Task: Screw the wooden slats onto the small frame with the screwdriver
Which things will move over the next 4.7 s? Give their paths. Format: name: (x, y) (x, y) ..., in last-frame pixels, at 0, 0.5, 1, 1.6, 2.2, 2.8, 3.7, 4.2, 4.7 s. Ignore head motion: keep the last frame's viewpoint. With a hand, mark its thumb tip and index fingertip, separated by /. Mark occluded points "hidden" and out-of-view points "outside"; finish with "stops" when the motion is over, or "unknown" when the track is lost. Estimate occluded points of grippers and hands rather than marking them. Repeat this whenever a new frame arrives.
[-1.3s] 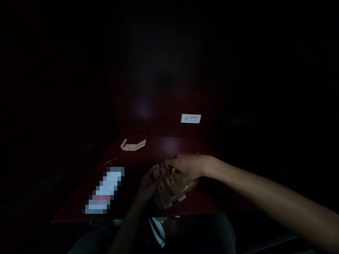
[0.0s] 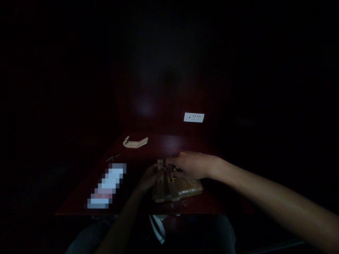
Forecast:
right hand: (171, 175)/(168, 170) (170, 175)/(168, 170) (173, 167)/(174, 166) (178, 171)/(176, 170) (179, 174)/(176, 175) (175, 174)/(175, 176) (172, 173)/(172, 170) stops

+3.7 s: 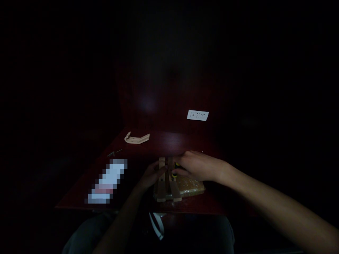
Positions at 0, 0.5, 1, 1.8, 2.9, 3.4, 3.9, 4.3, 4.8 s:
yellow and black screwdriver: (176, 170) (176, 170) (176, 170) (207, 150) (201, 161) (202, 157) (202, 159) (201, 156) (200, 153)
plastic-wrapped wooden frame with slats: (177, 183) (177, 183) (177, 183) (177, 184) (178, 155) (178, 155) (179, 158) (175, 171) (177, 175)
left hand: (168, 166)/(168, 163) (168, 166)/(168, 164) (169, 167)/(168, 164) (163, 173)/(158, 162) (162, 163)/(160, 154) (168, 164)/(162, 153) (167, 162)/(164, 152) (167, 154)/(169, 151) (173, 159)/(174, 156)
right hand: (175, 172)/(174, 168) (177, 172)/(175, 169) (177, 171)/(175, 170) (204, 147)/(204, 147) (195, 160)/(196, 166) (197, 155)/(197, 163) (196, 158)/(194, 164) (202, 164)/(199, 170) (195, 153)/(198, 158)

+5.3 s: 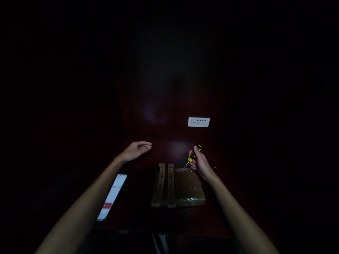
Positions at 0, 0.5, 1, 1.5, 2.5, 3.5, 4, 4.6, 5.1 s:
yellow and black screwdriver: (193, 156) (195, 158) (195, 158) (202, 166) (199, 170) (199, 163) stops
curved wooden slat: (138, 151) (139, 150) (140, 142) (184, 165) (182, 181) (182, 183) stops
left hand: (151, 149)/(151, 146) (132, 151)/(127, 152) (134, 140)/(134, 141) (181, 151)/(183, 151) (180, 166)/(179, 164) (180, 170)/(182, 167) (180, 171)/(182, 167) (159, 153)/(161, 147) (118, 164)/(119, 165)
right hand: (194, 147)/(190, 156) (195, 152)/(192, 158) (195, 153)/(192, 159) (195, 158)/(199, 168) (192, 163)/(196, 172) (198, 154)/(193, 164) (191, 161)/(192, 166) (189, 164)/(190, 167) (188, 165)/(190, 168)

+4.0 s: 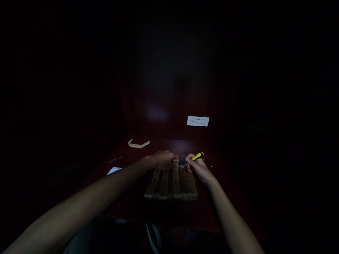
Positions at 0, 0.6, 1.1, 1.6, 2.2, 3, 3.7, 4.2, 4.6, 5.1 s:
yellow and black screwdriver: (193, 159) (193, 160) (193, 160) (193, 161) (196, 159) (195, 159) (194, 160) (191, 161) (183, 165) (181, 164)
left hand: (175, 167)/(178, 164) (156, 148)/(158, 143) (118, 158)/(119, 159) unknown
right hand: (186, 158)/(187, 163) (183, 161)/(185, 164) (183, 161)/(185, 164) (183, 162)/(184, 164) (191, 155)/(188, 161) (188, 157)/(191, 162) (186, 160)/(190, 165) (183, 161)/(188, 167) (176, 168)/(178, 172) (174, 169)/(178, 173)

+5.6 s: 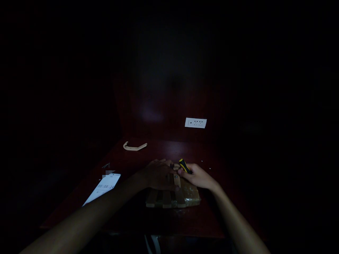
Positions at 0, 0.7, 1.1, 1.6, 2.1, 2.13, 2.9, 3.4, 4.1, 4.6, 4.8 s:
yellow and black screwdriver: (185, 168) (182, 175) (184, 181) (185, 182) (185, 181) (185, 181) (184, 173) stops
left hand: (179, 190)/(178, 174) (179, 193)/(180, 168) (177, 194)/(180, 175) (179, 195)/(183, 174) (178, 195)/(183, 173) (178, 194)/(184, 172) (178, 194)/(179, 170) (179, 192)/(181, 167) (178, 188)/(177, 173) (178, 182)/(175, 176) (177, 178)/(175, 176)
right hand: (179, 171)/(180, 176) (179, 177)/(176, 176) (180, 184)/(177, 184) (181, 186)/(175, 182) (181, 186)/(175, 183) (181, 186)/(175, 183) (180, 175)/(179, 177) stops

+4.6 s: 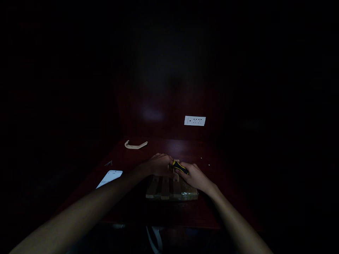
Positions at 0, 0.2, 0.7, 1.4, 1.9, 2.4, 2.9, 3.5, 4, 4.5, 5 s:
yellow and black screwdriver: (181, 168) (181, 167) (181, 167) (181, 167) (179, 170) (179, 170) (179, 170) (180, 169) (182, 177) stops
left hand: (177, 177)/(174, 172) (176, 173)/(174, 171) (176, 174)/(175, 170) (176, 173)/(174, 170) (174, 173)/(175, 171) (175, 173)/(176, 172) (176, 173)/(173, 171) (175, 173)/(175, 171) (173, 173)/(175, 172) (170, 174)/(174, 171) (171, 177)/(176, 176)
right hand: (177, 170)/(175, 171) (177, 170)/(176, 171) (177, 169)/(176, 171) (178, 170)/(176, 171) (179, 174)/(174, 169) (179, 175)/(174, 170) (179, 173)/(176, 171) (179, 172)/(177, 171) (182, 180)/(177, 177) stops

